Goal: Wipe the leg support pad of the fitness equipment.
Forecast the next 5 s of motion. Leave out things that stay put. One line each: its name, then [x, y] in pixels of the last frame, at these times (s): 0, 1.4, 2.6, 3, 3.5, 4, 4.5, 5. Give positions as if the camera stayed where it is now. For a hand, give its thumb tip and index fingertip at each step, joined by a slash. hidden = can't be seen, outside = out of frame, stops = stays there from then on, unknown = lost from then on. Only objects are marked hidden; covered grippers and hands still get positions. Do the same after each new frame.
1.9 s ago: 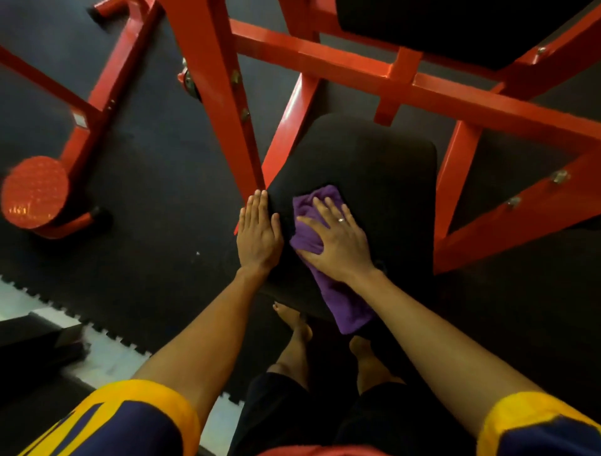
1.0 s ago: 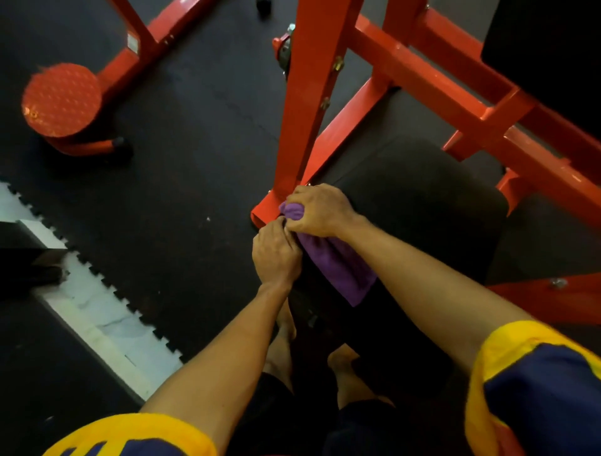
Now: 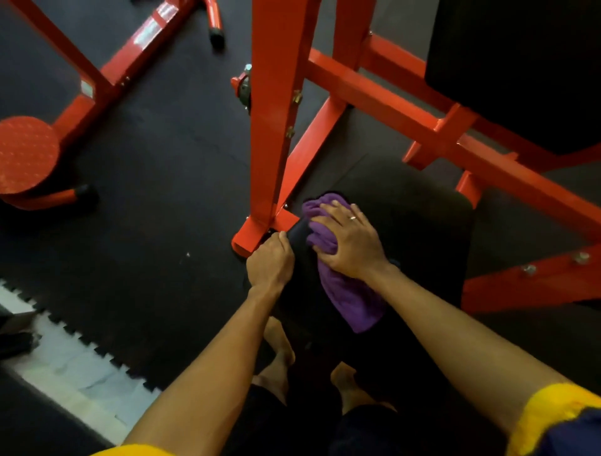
purple cleaning cloth: [340, 261] [369, 210] [373, 196] [390, 221] [390, 240] [386, 234] [405, 231] [400, 214]
left hand: [281, 231]/[282, 242] [341, 183]/[335, 188] [335, 181]/[333, 185] [342, 185]/[334, 177] [349, 183]/[340, 172] [361, 184]/[359, 158] [389, 176]/[383, 154] [389, 177]/[386, 156]
right hand: [315, 247]/[318, 215] [340, 173]/[340, 169] [367, 155]/[397, 147] [387, 195]/[406, 172] [382, 220]/[407, 191] [379, 214]/[397, 185] [408, 217]/[430, 184] [404, 180]/[417, 168]

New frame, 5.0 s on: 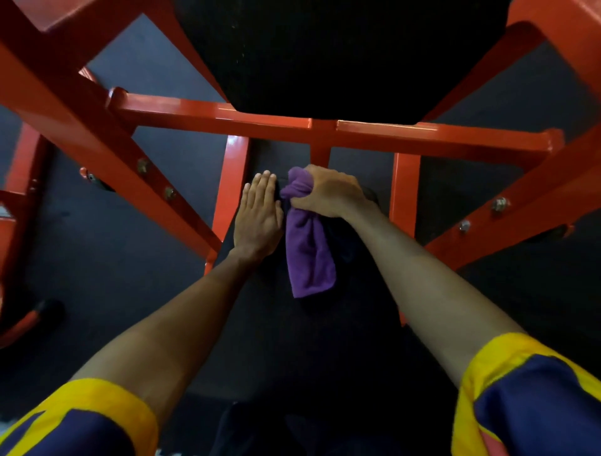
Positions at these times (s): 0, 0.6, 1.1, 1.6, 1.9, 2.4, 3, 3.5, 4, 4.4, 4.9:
purple cleaning cloth: [305, 233] [321, 230] [327, 257] [333, 270] [336, 254] [323, 278] [262, 322] [222, 360] [129, 406] [38, 410] outside
left hand: [276, 203]/[268, 179] [279, 203]/[271, 178] [281, 203]/[273, 178] [297, 222]/[289, 196] [301, 227]/[292, 200] [289, 237]/[273, 208] [235, 288]/[227, 257] [203, 328]/[200, 321] [99, 357]/[91, 370] outside outside
right hand: [290, 200]/[304, 177] [325, 197]/[346, 177] [344, 225]/[386, 211] [347, 251]/[388, 233] [349, 229]/[381, 213] [308, 262]/[358, 231] [228, 297]/[252, 249] [218, 343]/[222, 296] [146, 413]/[181, 404] [17, 418]/[54, 376] outside

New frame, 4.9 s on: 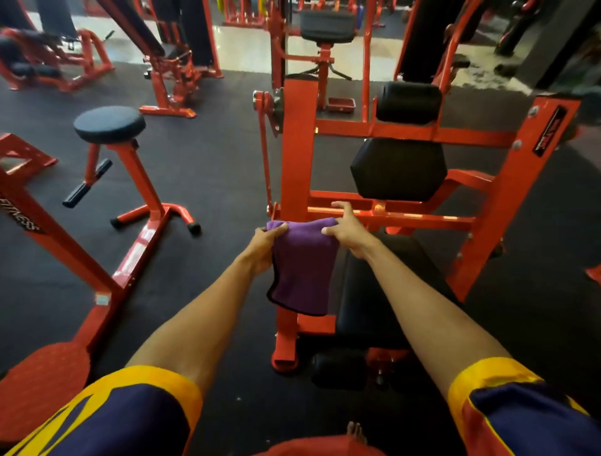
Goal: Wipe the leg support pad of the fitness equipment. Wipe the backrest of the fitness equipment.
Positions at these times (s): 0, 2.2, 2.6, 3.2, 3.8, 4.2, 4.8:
purple cleaning cloth: [303, 263] [391, 100] [413, 108] [429, 108] [426, 116] [401, 102] [404, 111]
left hand: [289, 229]/[288, 228] [406, 88]/[402, 91] [410, 85]/[412, 95] [417, 87]/[415, 99] [413, 86]/[416, 88] [409, 83]/[406, 93] [404, 83]/[407, 87]
right hand: [323, 232]/[332, 204] [380, 81]/[410, 88] [408, 89]/[425, 84] [424, 84]/[437, 90] [427, 91]/[432, 98] [395, 84]/[413, 81] [403, 85]/[422, 87]

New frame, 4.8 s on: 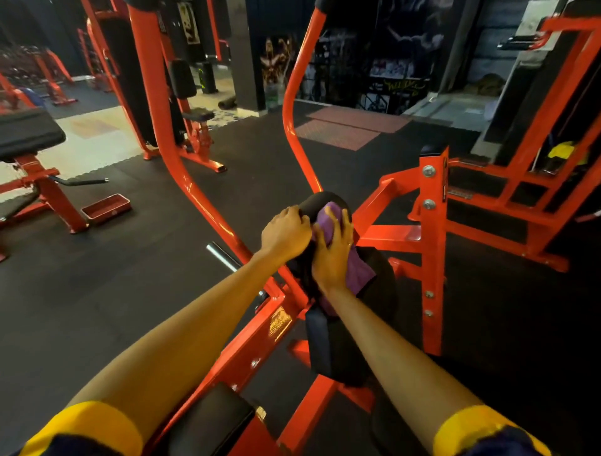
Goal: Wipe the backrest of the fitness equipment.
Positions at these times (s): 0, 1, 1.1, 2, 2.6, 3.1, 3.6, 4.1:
purple cleaning cloth: [340, 256] [328, 252] [341, 242] [332, 245] [333, 253] [342, 236] [344, 236] [351, 220]
left hand: [302, 216]/[299, 214] [279, 214]/[279, 225] [282, 213]/[284, 222] [284, 216]/[289, 211] [283, 214]/[289, 213] [279, 212]/[281, 224] [282, 211]/[279, 225] [281, 215]/[281, 218]
right hand: [314, 226]/[329, 210] [299, 235]/[308, 213] [312, 220]/[320, 199] [299, 225]/[309, 206] [302, 242]/[315, 210] [318, 224]/[330, 202] [323, 217]/[336, 201] [335, 201]/[345, 193]

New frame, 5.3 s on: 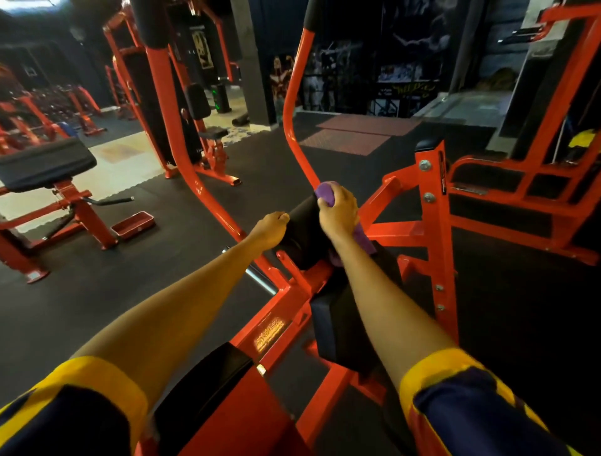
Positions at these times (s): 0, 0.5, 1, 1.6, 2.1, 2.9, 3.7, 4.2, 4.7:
purple cleaning cloth: [342, 224] [343, 260] [380, 284] [358, 303] [358, 287] [379, 273] [380, 283] [388, 267] [386, 261]
right hand: [320, 203]/[327, 188] [326, 239]/[326, 224] [357, 265]/[361, 252] [331, 292]/[331, 281] [323, 298]/[322, 290] [357, 250]/[360, 243] [359, 276]/[366, 258] [369, 256]/[376, 242] [364, 255]/[361, 241]

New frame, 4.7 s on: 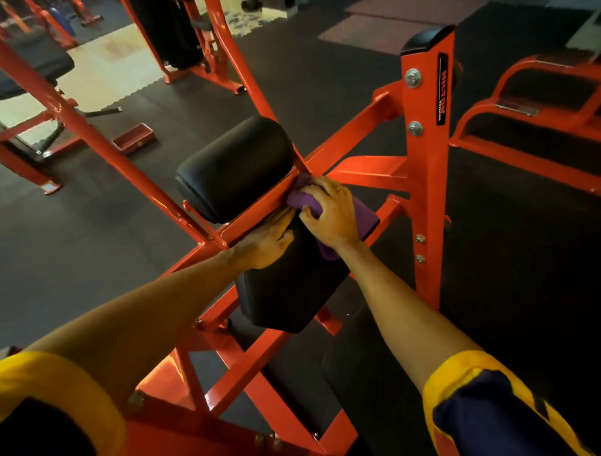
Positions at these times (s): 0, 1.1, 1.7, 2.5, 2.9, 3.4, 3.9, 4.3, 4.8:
purple cleaning cloth: [333, 216] [342, 211] [322, 243] [297, 286] [275, 313] [271, 313] [292, 322] [314, 317] [315, 321]
left hand: [292, 233]/[298, 198] [304, 225]/[307, 190] [301, 223]/[304, 194] [267, 256]/[280, 227] [261, 259]/[280, 235] [263, 261]/[280, 236] [270, 265]/[287, 240] [287, 267]/[306, 237] [288, 268]/[306, 237]
right hand: [305, 207]/[305, 189] [338, 182]/[344, 184] [312, 233]/[336, 229] [284, 267]/[305, 265] [244, 297]/[266, 274] [246, 292]/[277, 269] [280, 299]/[305, 294] [311, 306]/[330, 317] [310, 307]/[322, 310]

